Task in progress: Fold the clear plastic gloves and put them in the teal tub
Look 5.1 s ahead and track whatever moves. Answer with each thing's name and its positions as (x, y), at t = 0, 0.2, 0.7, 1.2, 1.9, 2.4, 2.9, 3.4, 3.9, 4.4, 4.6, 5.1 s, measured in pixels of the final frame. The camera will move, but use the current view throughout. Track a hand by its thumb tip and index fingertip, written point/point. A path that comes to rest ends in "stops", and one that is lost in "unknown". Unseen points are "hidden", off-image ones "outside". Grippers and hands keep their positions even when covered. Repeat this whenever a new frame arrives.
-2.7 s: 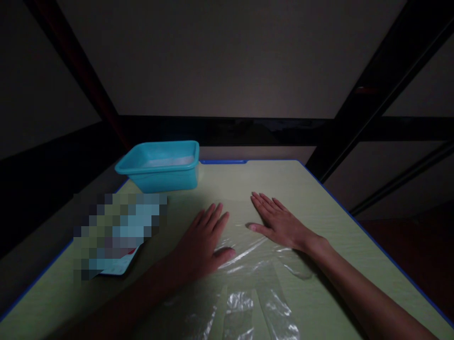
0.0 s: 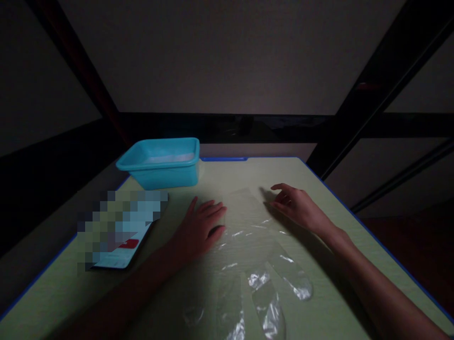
clear plastic glove: (243, 250) (241, 251) (249, 254) (264, 249) (224, 239) (219, 247) (223, 251) (234, 231) (237, 234) (243, 238) (243, 237) (238, 233)
left hand: (221, 227)/(227, 211) (219, 220)/(222, 208) (238, 261)/(249, 249) (250, 263)/(259, 268) (198, 197)/(227, 191) (199, 201)/(230, 204) (211, 209)/(235, 207) (200, 193)/(214, 193) (221, 225)/(231, 216) (235, 258)/(245, 234) (236, 257)/(246, 235) (227, 239)/(230, 215)
right hand: (272, 204)/(268, 192) (272, 202)/(268, 194) (277, 226)/(273, 219) (273, 186)/(279, 189) outside/(213, 325) (253, 207)/(247, 188) (266, 238)/(245, 207) (272, 196)/(273, 181) (268, 197)/(261, 186) (260, 203)/(252, 179) (261, 199)/(251, 186) (244, 219)/(239, 200)

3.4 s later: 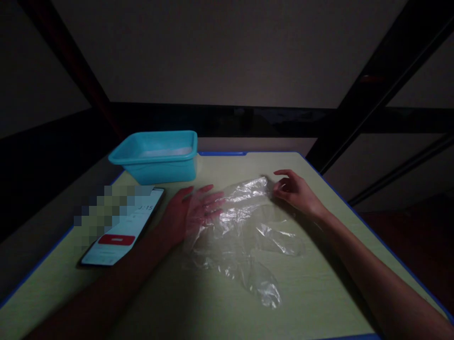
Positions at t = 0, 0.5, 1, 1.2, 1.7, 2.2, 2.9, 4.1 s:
clear plastic glove: (233, 227) (236, 230) (242, 233) (242, 233) (237, 229) (240, 221) (241, 210) (242, 202)
left hand: (198, 189)/(213, 188) (220, 221)/(231, 212) (234, 254)/(244, 230) (235, 253)/(245, 230) (226, 235)/(229, 211) (225, 232)/(226, 208) (228, 240)/(237, 241) (219, 225)/(225, 212)
right hand: (272, 192)/(272, 176) (268, 193)/(261, 181) (259, 198)/(252, 174) (260, 194)/(250, 182) (244, 215)/(238, 196) (248, 218)/(247, 190) (267, 248)/(256, 241) (258, 210)/(256, 215)

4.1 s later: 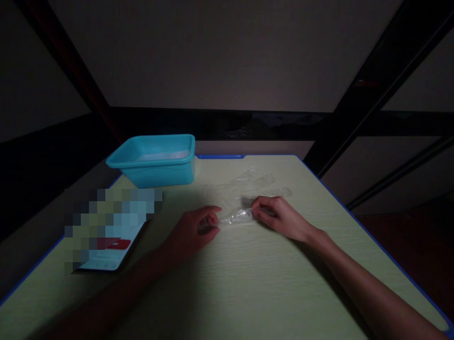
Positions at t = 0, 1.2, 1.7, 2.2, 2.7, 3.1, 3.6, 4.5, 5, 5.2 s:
clear plastic glove: (240, 204) (235, 202) (237, 202) (237, 201) (238, 200) (246, 249) (250, 247) (245, 249) stops
left hand: (216, 228)/(223, 215) (215, 225)/(219, 213) (211, 221)/(216, 214) (227, 253)/(232, 217) (228, 255)/(235, 220) (224, 257)/(237, 237) (225, 247)/(240, 232) (237, 241)/(239, 224) (232, 235)/(235, 224) (229, 235)/(233, 226)
right hand: (255, 212)/(254, 217) (255, 204)/(252, 188) (262, 198)/(259, 185) (237, 257)/(233, 210) (237, 270)/(231, 217) (241, 243)/(231, 231) (256, 200)/(256, 185) (257, 218)/(251, 198) (254, 213)/(240, 209) (253, 211)/(241, 207)

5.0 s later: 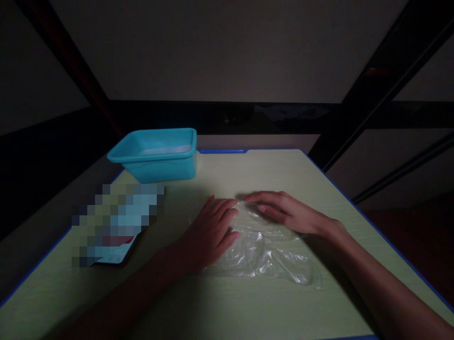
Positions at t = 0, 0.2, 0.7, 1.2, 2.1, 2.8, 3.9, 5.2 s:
clear plastic glove: (250, 244) (249, 243) (251, 237) (253, 236) (241, 221) (245, 222) (250, 210) (251, 235)
left hand: (235, 230)/(239, 219) (232, 230)/(236, 221) (224, 224)/(235, 222) (231, 238)/(244, 229) (218, 222)/(224, 214) (217, 221)/(229, 212) (224, 255)/(235, 218) (222, 230)/(228, 218)
right hand: (258, 208)/(243, 204) (257, 205)/(244, 202) (268, 190)/(262, 189) (260, 196)/(255, 184) (269, 191)/(266, 187) (271, 251)/(261, 246) (289, 225)/(282, 231) (283, 240)/(264, 232)

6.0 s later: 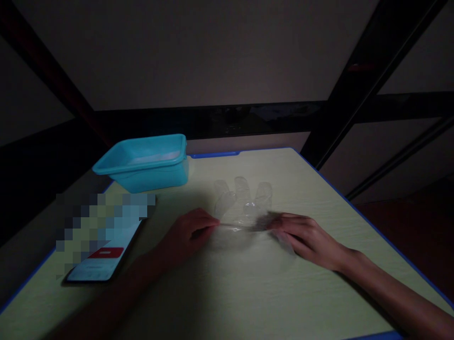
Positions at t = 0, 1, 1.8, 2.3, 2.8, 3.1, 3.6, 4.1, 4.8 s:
left hand: (214, 226)/(222, 227) (217, 222)/(219, 206) (217, 230)/(218, 206) (217, 226)/(215, 205) (231, 246)/(238, 216) (235, 258)/(236, 219) (230, 251)/(238, 226) (228, 244)/(235, 233) (217, 226)/(224, 226)
right hand: (278, 235)/(266, 239) (267, 211)/(270, 221) (269, 204)/(269, 207) (273, 209)/(265, 197) (263, 206)/(257, 200) (253, 247)/(245, 207) (258, 247)/(246, 227) (273, 229)/(257, 233) (276, 210)/(272, 217)

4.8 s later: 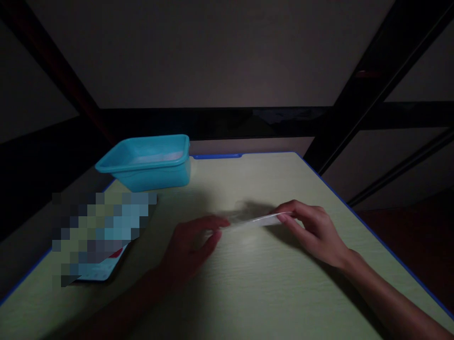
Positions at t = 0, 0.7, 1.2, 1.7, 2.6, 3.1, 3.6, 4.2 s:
clear plastic glove: (248, 222) (241, 255) (233, 222) (232, 218) (230, 218) (232, 219) (233, 218) (237, 213)
left hand: (218, 230)/(225, 230) (221, 223)/(213, 226) (194, 201)/(191, 197) (225, 245)/(233, 216) (231, 264)/(241, 233) (223, 242)/(237, 232) (226, 242)/(239, 234) (218, 235)/(222, 220)
right hand: (279, 216)/(274, 223) (263, 223)/(263, 213) (265, 223)/(261, 220) (268, 263)/(246, 239) (263, 246)/(262, 250) (262, 251)/(254, 244) (258, 239)/(247, 233) (260, 217)/(267, 229)

